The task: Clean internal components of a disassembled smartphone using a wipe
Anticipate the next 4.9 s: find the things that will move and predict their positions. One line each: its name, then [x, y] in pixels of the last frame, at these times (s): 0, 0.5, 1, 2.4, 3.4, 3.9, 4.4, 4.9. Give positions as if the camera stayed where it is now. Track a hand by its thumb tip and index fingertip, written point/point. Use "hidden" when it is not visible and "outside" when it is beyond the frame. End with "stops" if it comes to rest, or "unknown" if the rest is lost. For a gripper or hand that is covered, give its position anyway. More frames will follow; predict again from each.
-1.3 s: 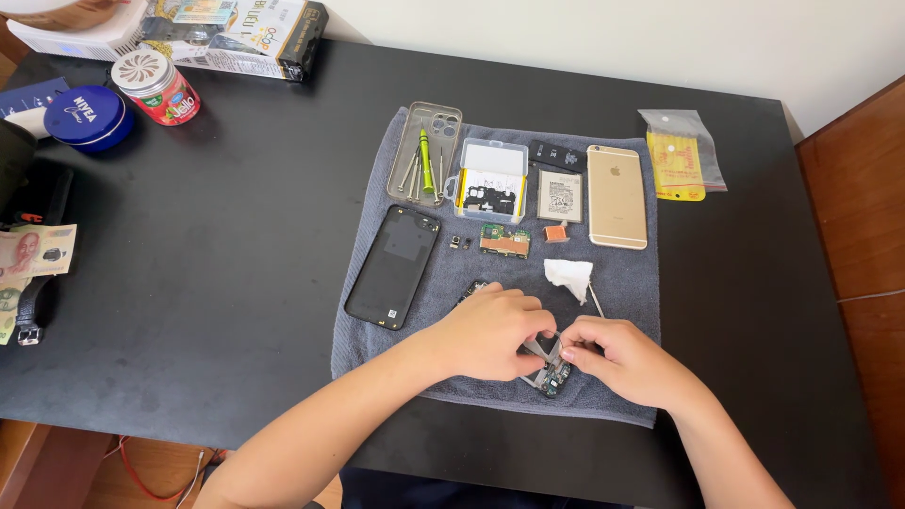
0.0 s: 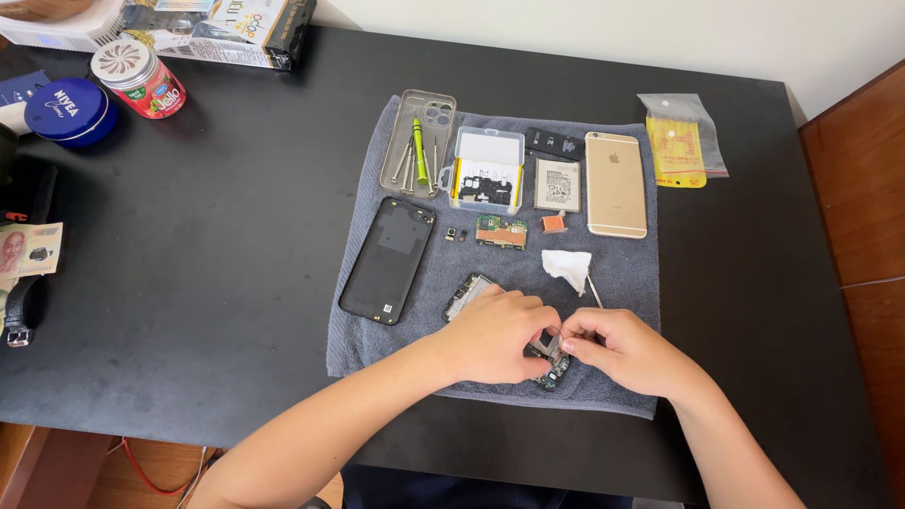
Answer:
right hand: [572, 344]/[570, 357] [572, 341]/[569, 353] [569, 344]/[564, 352] [567, 357]/[562, 352] [568, 353]/[568, 356] [569, 353]/[568, 356] [569, 354]/[567, 356] [570, 362]/[572, 355]

